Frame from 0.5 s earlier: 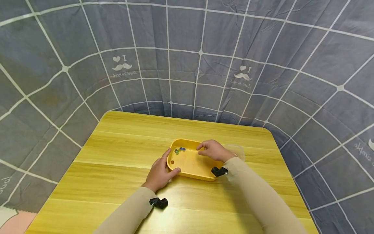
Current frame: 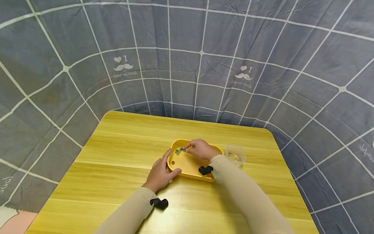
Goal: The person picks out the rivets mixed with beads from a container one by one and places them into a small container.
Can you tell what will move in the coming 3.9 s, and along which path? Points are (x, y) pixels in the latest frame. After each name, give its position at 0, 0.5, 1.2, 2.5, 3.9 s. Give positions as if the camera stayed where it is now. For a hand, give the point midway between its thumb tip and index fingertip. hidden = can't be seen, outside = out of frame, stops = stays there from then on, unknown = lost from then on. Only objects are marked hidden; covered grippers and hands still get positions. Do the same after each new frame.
right hand: (184, 151) (175, 150) (176, 152) (178, 150) (181, 150)

